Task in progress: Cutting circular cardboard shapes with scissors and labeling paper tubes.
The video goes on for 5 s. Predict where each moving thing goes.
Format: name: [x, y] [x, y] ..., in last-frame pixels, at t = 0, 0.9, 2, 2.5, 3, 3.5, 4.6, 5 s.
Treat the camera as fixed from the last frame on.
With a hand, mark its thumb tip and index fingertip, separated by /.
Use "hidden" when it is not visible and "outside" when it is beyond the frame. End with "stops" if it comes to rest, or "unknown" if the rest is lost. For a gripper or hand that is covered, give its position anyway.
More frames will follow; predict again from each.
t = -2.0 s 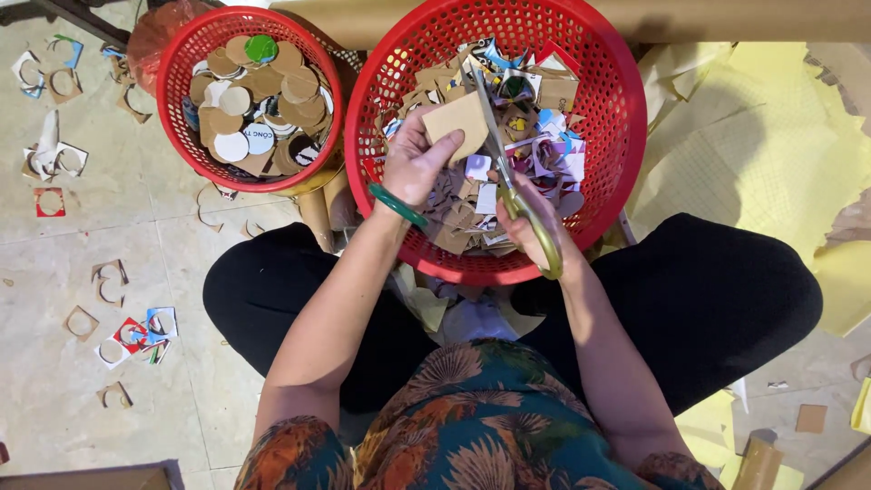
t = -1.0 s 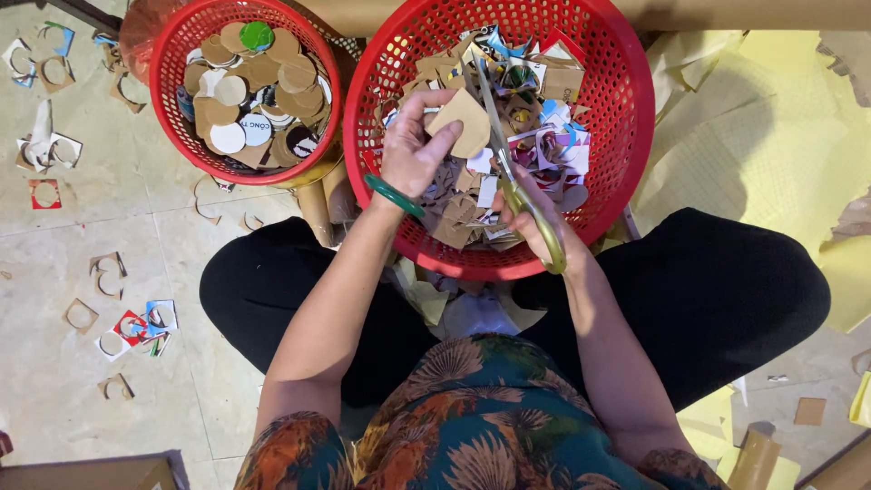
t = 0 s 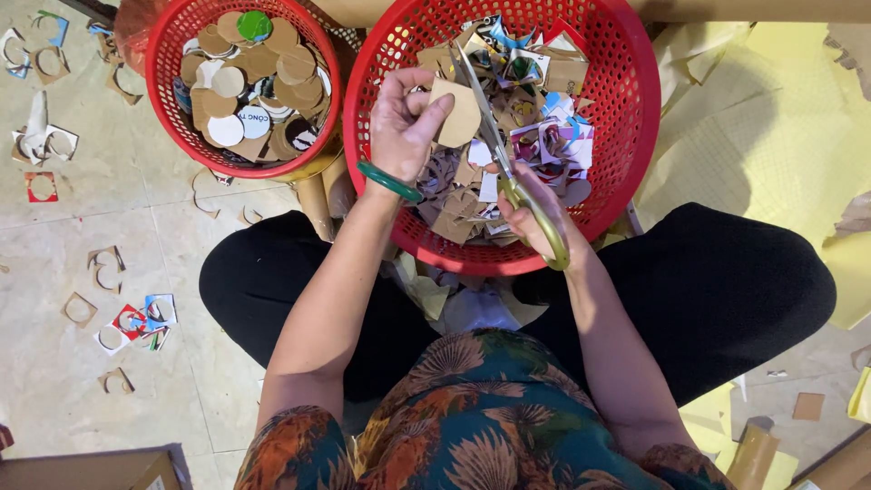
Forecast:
gold-handled scissors: [505, 163] [512, 162] [519, 156] [603, 136] [610, 134] [612, 133] [627, 135] [623, 132]
brown cardboard piece: [453, 113] [458, 106] [418, 98] hidden hidden hidden hidden hidden
left hand: [451, 106]/[436, 83] [453, 114]/[454, 95] [412, 107]/[407, 104] [518, 228]/[522, 174] [432, 112]/[428, 94] [491, 182]/[502, 147] [480, 150]/[480, 146] [470, 132]/[473, 120]
right hand: [506, 201]/[489, 171] [510, 207]/[494, 167] [512, 190]/[506, 167] [616, 154]/[584, 133] [622, 160]/[590, 132] [625, 156]/[592, 129] [635, 156]/[608, 128] [629, 158]/[604, 130]

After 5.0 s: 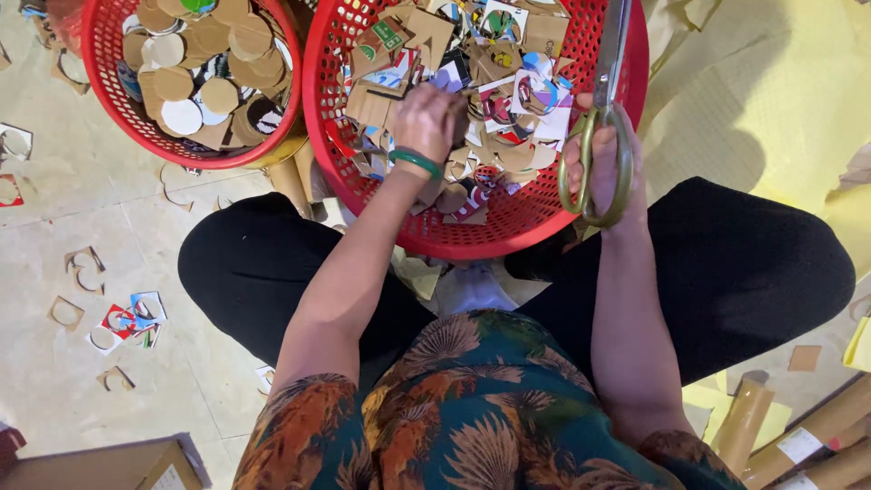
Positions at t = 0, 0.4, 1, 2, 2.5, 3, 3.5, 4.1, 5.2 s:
gold-handled scissors: [602, 103] [599, 106] [597, 109] [591, 108] [588, 107] [575, 106] stops
blue printed cardboard disc: hidden [436, 117] [145, 70] stops
left hand: [446, 111]/[448, 98] [456, 148]/[444, 113] [413, 68]/[412, 61] [260, 49]/[271, 43] [443, 161]/[450, 148] [468, 217]/[468, 179] [465, 214]/[487, 175] [442, 110]/[429, 81] [412, 84]/[413, 87]
right hand: [608, 131]/[582, 102] [600, 133]/[579, 101] [598, 125]/[578, 105] [589, 128]/[574, 101] [585, 119]/[572, 101] [575, 118]/[560, 105] [568, 121]/[554, 107] [571, 121]/[560, 103] [564, 120]/[556, 104]

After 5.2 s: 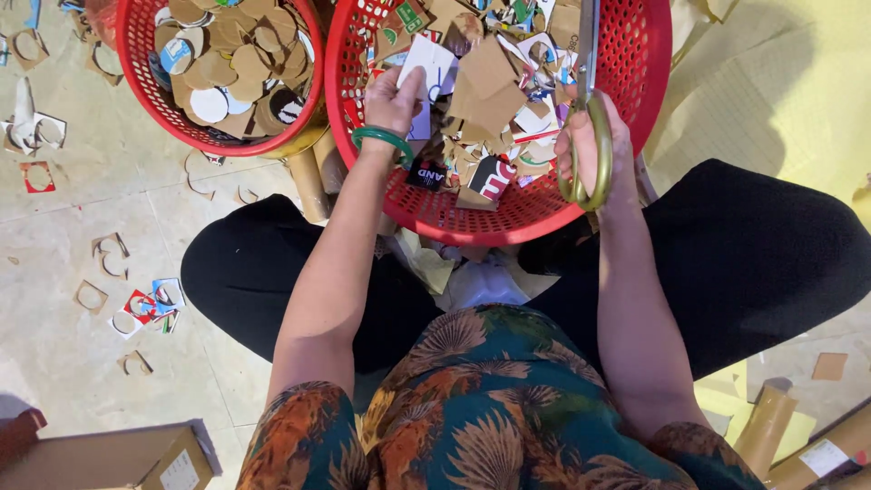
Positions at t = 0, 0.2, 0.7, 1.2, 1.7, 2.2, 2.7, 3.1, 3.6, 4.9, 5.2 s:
gold-handled scissors: [585, 95] [561, 100] [495, 132] [503, 128] [512, 133] [508, 127] [509, 128] [508, 135] stops
white cardboard piece with blue letter: [426, 68] [435, 68] [441, 70] [443, 75] [451, 79] [455, 91] [459, 86] [448, 78] [445, 80] [460, 89] [447, 84]
left hand: [422, 73]/[423, 77] [435, 74]/[434, 69] [446, 78]/[441, 58] [446, 83]/[442, 60] [453, 91]/[448, 58] [457, 95]/[450, 60] [452, 81]/[440, 51] [445, 71]/[429, 55] [438, 60]/[423, 41] [463, 100]/[467, 81] [451, 92]/[454, 68]
right hand: [574, 109]/[568, 93] [555, 113]/[542, 97] [500, 183]/[498, 114] [526, 182]/[491, 127] [510, 184]/[514, 116] [517, 181]/[508, 123] [519, 180]/[508, 122] [515, 154]/[496, 141] [506, 172]/[486, 142] [535, 178]/[510, 127] [528, 149]/[497, 147]

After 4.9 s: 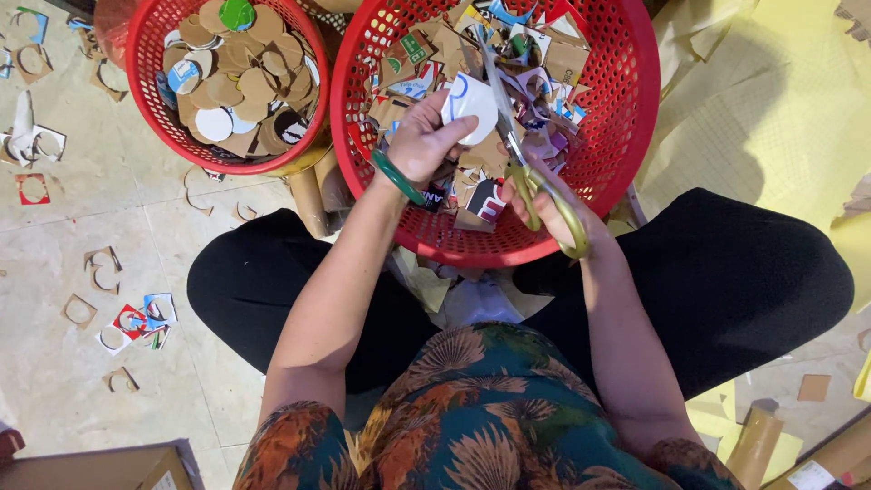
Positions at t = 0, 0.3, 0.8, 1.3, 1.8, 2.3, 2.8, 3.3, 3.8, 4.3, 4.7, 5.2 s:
gold-handled scissors: [517, 152] [513, 155] [517, 151] [510, 154] [513, 155] [518, 155] [517, 154] [517, 153] [515, 152] [540, 140] [543, 139] [586, 130]
white cardboard piece with blue letter: [470, 109] [458, 104] [461, 105] [455, 110] [461, 112] [471, 115] [469, 119] [468, 111] [453, 101] hidden hidden hidden
brown cardboard piece: hidden hidden hidden hidden hidden hidden hidden hidden hidden hidden [461, 125] [438, 130]
left hand: [473, 120]/[476, 102] [462, 112]/[465, 89] [457, 107]/[461, 89] [456, 105]/[458, 86] [467, 116]/[462, 91] [469, 119]/[464, 96] [463, 120]/[464, 94] [455, 113]/[451, 98] [439, 99]/[434, 88] [435, 132]/[420, 110] [465, 147]/[443, 117] [442, 135]/[431, 130]
right hand: [542, 196]/[517, 147] [534, 168]/[502, 165] [535, 164]/[503, 162] [532, 159]/[499, 163] [527, 200]/[508, 151] [537, 194]/[506, 162] [542, 198]/[507, 155] [537, 156]/[506, 157] [523, 186]/[498, 160] [556, 157]/[520, 141] [553, 154]/[524, 141] [602, 134]/[566, 135]

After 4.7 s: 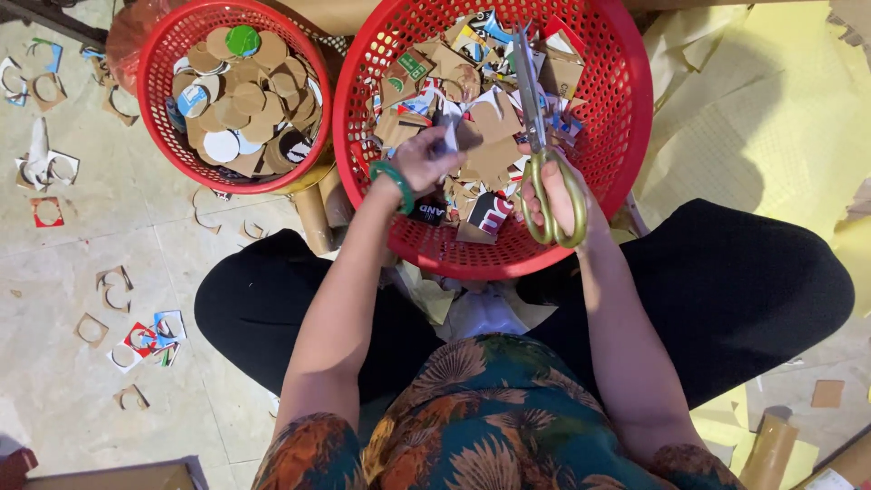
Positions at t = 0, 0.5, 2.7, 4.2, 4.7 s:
gold-handled scissors: [539, 147] [582, 137] hidden [531, 209] [530, 203]
brown cardboard piece: [460, 136] [438, 141] [475, 115] [490, 152] [485, 154]
large red basket of cardboard scraps: [493, 128] [493, 128] outside [532, 127] [532, 127]
left hand: [464, 156]/[442, 129] [441, 146]/[431, 141] [441, 108]/[480, 90] [492, 149]/[489, 129] [488, 151]/[485, 136]
right hand: [549, 161]/[521, 150] [597, 141]/[563, 142] unknown

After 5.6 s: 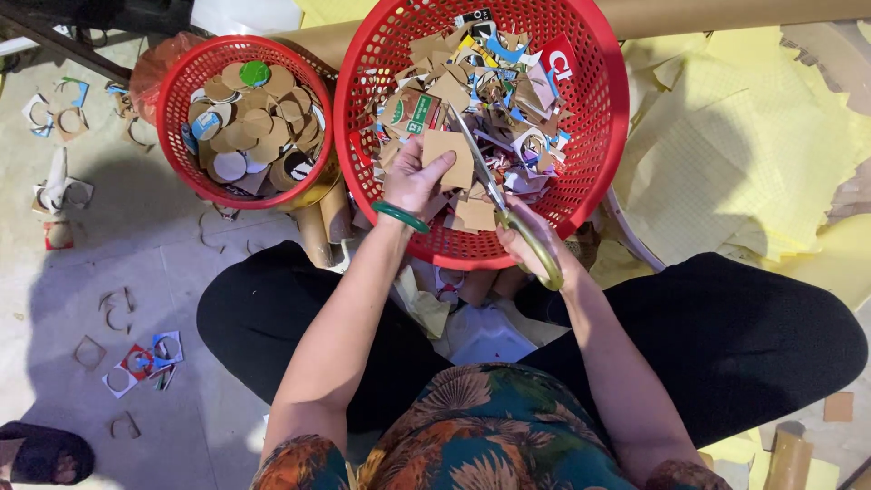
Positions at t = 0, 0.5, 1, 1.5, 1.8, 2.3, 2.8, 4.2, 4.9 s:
brown cardboard piece: [448, 159] [449, 156] [451, 160] [457, 163] [449, 159] [441, 151] [448, 153] [457, 163] [422, 136]
left hand: [451, 157]/[445, 139] [453, 157]/[440, 136] [454, 155]/[444, 133] [456, 155]/[439, 132] [451, 154]/[438, 138] [445, 150]/[431, 138] [455, 162]/[450, 144] [450, 162]/[450, 144] [404, 127]/[395, 130]
right hand: [503, 233]/[492, 201] [505, 231]/[492, 204] [508, 233]/[494, 202] [514, 235]/[505, 193] [509, 238]/[493, 200] [500, 234]/[484, 203] [507, 226]/[489, 200] [522, 233]/[510, 196] [505, 228]/[496, 204]

